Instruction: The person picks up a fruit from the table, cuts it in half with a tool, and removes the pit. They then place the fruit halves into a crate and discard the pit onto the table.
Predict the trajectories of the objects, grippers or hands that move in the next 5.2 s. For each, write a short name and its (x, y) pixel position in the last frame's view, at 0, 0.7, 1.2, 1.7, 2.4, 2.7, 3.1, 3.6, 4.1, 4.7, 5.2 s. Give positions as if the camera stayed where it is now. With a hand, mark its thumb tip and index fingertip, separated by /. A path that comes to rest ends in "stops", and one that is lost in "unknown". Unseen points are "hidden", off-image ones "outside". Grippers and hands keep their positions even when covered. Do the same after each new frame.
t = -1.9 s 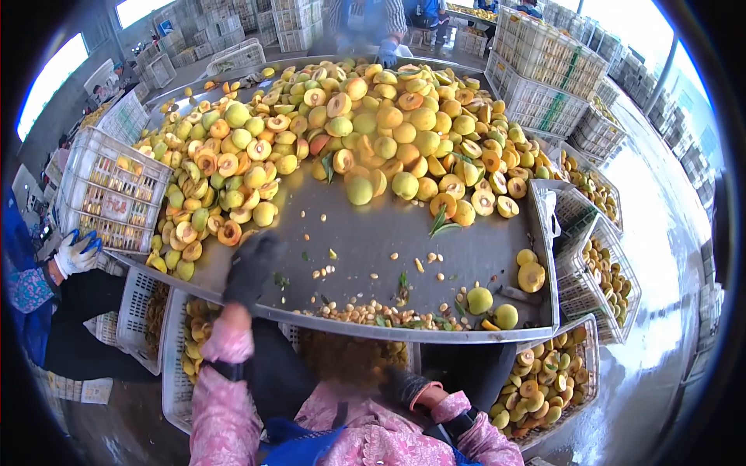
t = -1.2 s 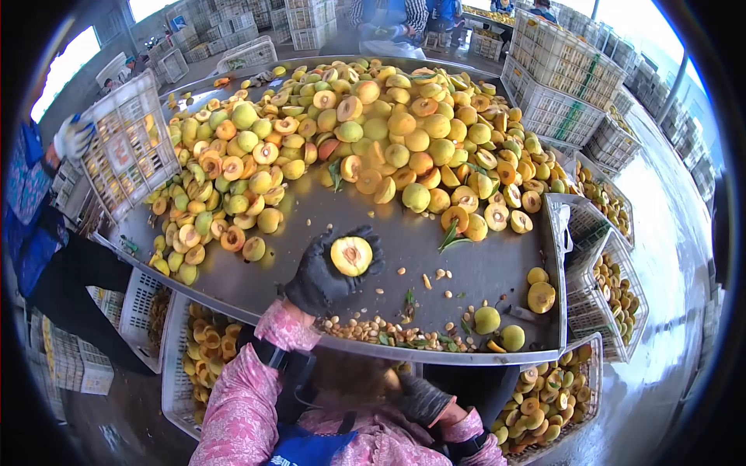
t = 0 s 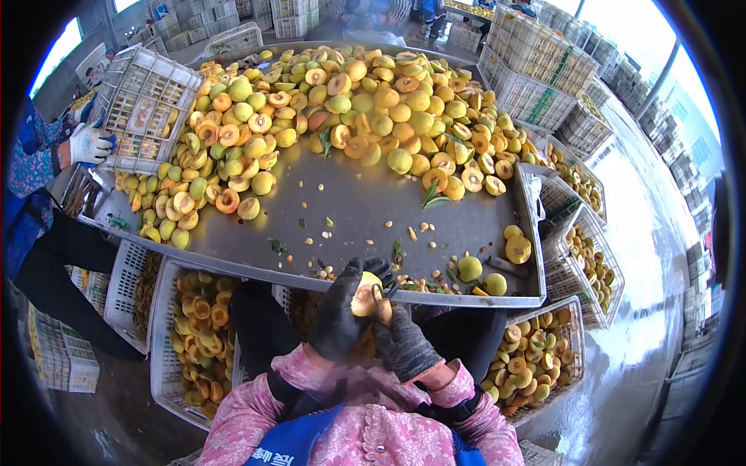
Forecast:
wooden-handled pitting tool: (382, 306) (369, 313) (361, 322) (357, 326) (371, 337) (380, 336) (480, 214) (495, 147) (454, 163) (437, 209) (448, 239)
yellow peach half: (365, 295) (366, 295) (361, 301) (356, 311) (324, 305) hidden hidden hidden hidden hidden hidden
bunch of peach halves: (417, 157) (417, 157) (417, 157) (417, 157) (417, 157) (417, 157) (417, 157) (447, 171) (429, 204) (384, 228) (403, 229)
left hand: (374, 293)/(377, 270) (367, 296)/(366, 279) (361, 290)/(373, 287) (355, 308)/(357, 290) (323, 289)/(331, 282) (220, 271)/(215, 260) (370, 155)/(372, 141) (469, 134)/(462, 121) (442, 166)/(435, 160) (391, 158)/(384, 153) (423, 162)/(415, 156)
right hand: (374, 331)/(379, 307) (368, 340)/(358, 309) (352, 344)/(350, 338) (358, 348)/(349, 343) (371, 357)/(362, 355) (381, 353)/(379, 347) (470, 225)/(472, 218) (490, 155)/(495, 141) (463, 172)/(461, 161) (435, 221)/(432, 201) (445, 259)/(444, 242)

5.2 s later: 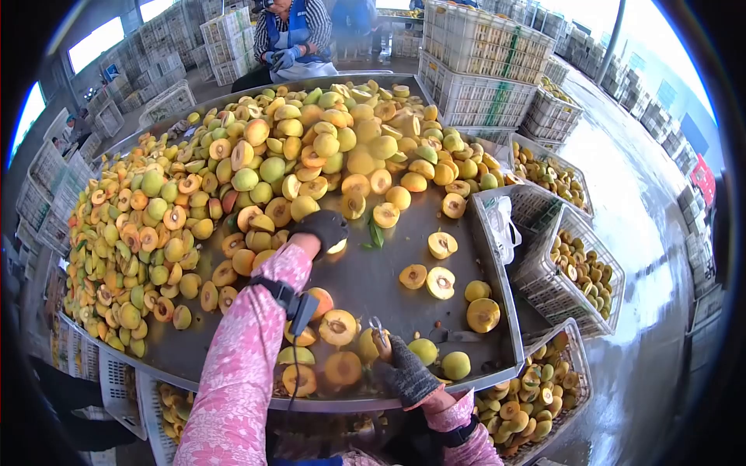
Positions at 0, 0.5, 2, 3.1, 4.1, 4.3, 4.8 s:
wooden-handled pitting tool: (380, 339) (461, 223) (301, 436) (302, 429) (278, 451) (290, 455) (310, 444)
yellow-orange peach half: hidden hidden (268, 442) (281, 431) (272, 433) (276, 433) hidden
bunch of peach halves: (321, 338) (309, 345) (300, 350) stops
left hand: (347, 232)/(340, 223) (270, 311)/(266, 279) (270, 442)/(269, 414) (292, 441)/(282, 414) (253, 420)/(273, 408) (275, 432)/(281, 413) (161, 395)/(154, 389)
right hand: (375, 367)/(377, 341) (451, 247)/(457, 229) (306, 461)/(301, 435) (312, 449)/(292, 424) outside/(279, 465) outside (343, 449)/(340, 434)

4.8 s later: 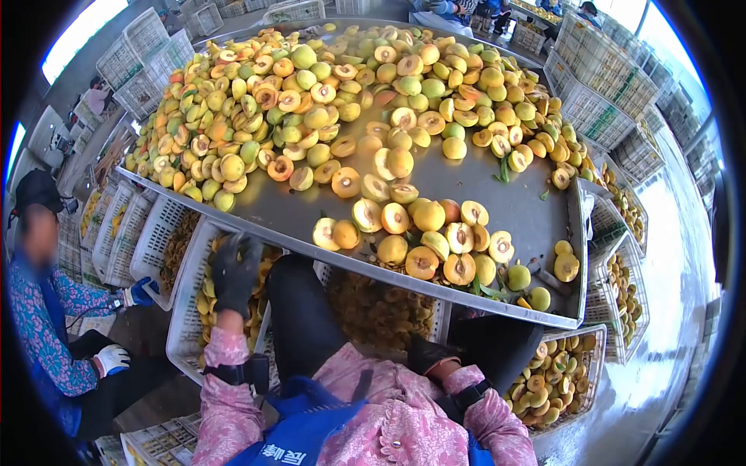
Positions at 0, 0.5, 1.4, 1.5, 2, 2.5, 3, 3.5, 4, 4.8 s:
wooden-handled pitting tool: (414, 330) (419, 330) (436, 303) (435, 304) (424, 308) (405, 308) (394, 308) (419, 297) (423, 293) (404, 321)
pale yellow peach half: (326, 233) (328, 226) (414, 306) (416, 307) (386, 297) (384, 301) (381, 299) (388, 301) (384, 306) (390, 314)
left hand: (253, 246)/(243, 239) (331, 225)/(335, 207) (413, 313)/(422, 281) (408, 317)/(419, 287) (379, 274)/(404, 269) (393, 296)/(406, 276) (380, 283)/(391, 280) (407, 312)/(404, 280) (406, 325)/(410, 289) (390, 301)/(404, 281)
right hand: (406, 360)/(407, 345) (414, 347)/(417, 340) (418, 325)/(413, 304) (417, 325)/(412, 302) (412, 329)/(421, 305) (401, 336)/(402, 306) (378, 327)/(384, 298) (392, 316)/(410, 299) (412, 318)/(417, 296) (395, 343)/(399, 311)

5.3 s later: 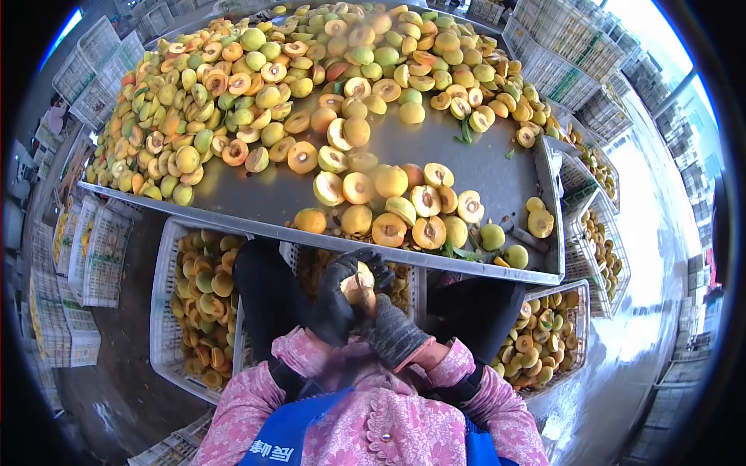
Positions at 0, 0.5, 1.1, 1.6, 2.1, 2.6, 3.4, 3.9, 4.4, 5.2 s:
wooden-handled pitting tool: (366, 297) (364, 291) (348, 293) (351, 298) (354, 300) (357, 305) (359, 307) (357, 311) (387, 306) (403, 314)
pale yellow peach half: (357, 281) (355, 280) (343, 277) (348, 281) (353, 286) (357, 288) (361, 290) (363, 291) (339, 283) hidden
left hand: (359, 274)/(370, 259) (359, 276)/(360, 257) (346, 274)/(348, 263) (347, 281)/(349, 271) (349, 272)/(356, 268) (358, 275)/(369, 276) (364, 276)/(372, 276) (366, 277)/(376, 275) (345, 266)/(348, 257) (325, 208)/(322, 202)
right hand: (359, 317)/(360, 295) (358, 307)/(361, 289) (345, 301)/(353, 300) (351, 327)/(336, 322) (342, 318)/(345, 316) (361, 336)/(337, 319) (363, 336)/(338, 323) (356, 336)/(342, 322) (386, 316)/(386, 310) (387, 336)/(394, 316)

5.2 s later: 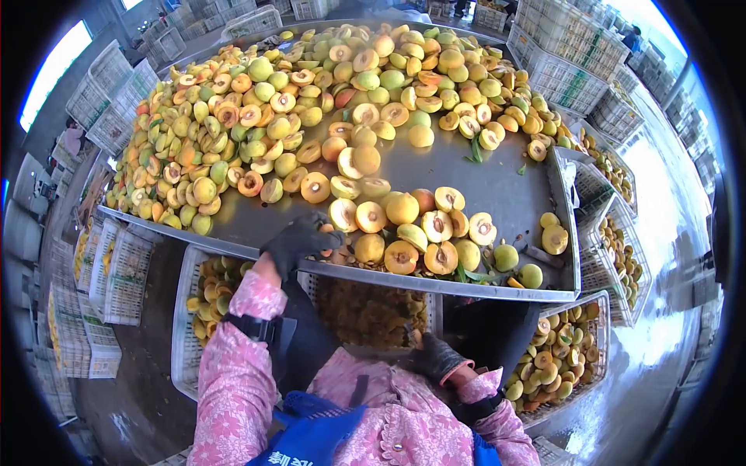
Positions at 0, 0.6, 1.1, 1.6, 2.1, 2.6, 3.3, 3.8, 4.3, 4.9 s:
wooden-handled pitting tool: (416, 338) (393, 321) (404, 326) (383, 319) (382, 317) (372, 325) (377, 331) (396, 337) (397, 333) (415, 330)
orange peach half: (326, 239) (361, 294) (350, 296) (356, 310) (366, 312) (361, 319) (367, 316) (368, 315) hidden hidden
yellow-green peach half: (344, 214) (344, 214) (344, 214) (344, 214) (344, 214) (344, 214) (344, 214) (344, 214) (344, 214) (342, 244)
left hand: (337, 239)/(334, 232) (349, 276)/(377, 262) (360, 309)/(370, 275) (380, 321)/(379, 283) (379, 310)/(386, 289) (373, 312)/(385, 298) (359, 293)/(385, 294) (373, 304)/(381, 296) (291, 223)/(277, 214) (353, 243)/(344, 229)
right hand: (400, 359)/(407, 340) (388, 349)/(391, 334) (403, 357)/(394, 349) (385, 343)/(390, 317) (381, 342)/(375, 314) (375, 345)/(368, 320) (377, 349)/(365, 343) (403, 362)/(388, 356) (394, 351)/(395, 332) (408, 346)/(413, 331)

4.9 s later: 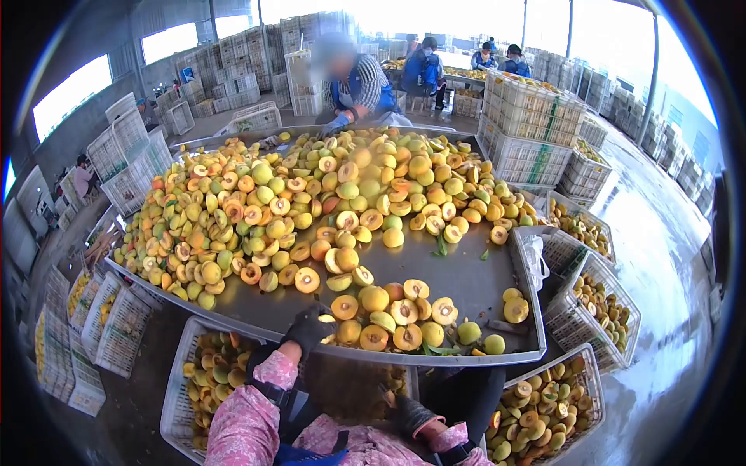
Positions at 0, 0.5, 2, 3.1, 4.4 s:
wooden-handled pitting tool: (389, 397) (407, 362) (387, 365) (371, 379) (376, 398)
yellow-green peach half: (325, 326) (380, 377) (369, 353) (367, 359) hidden
left hand: (334, 326)/(327, 315) (390, 386)/(392, 365) (377, 352)/(378, 335) (375, 365)/(377, 345) (239, 344)/(232, 336)
right hand: (383, 410)/(388, 399) (388, 377)/(386, 360) (382, 385)/(379, 364) (367, 397)/(370, 386) (375, 415)/(374, 405)

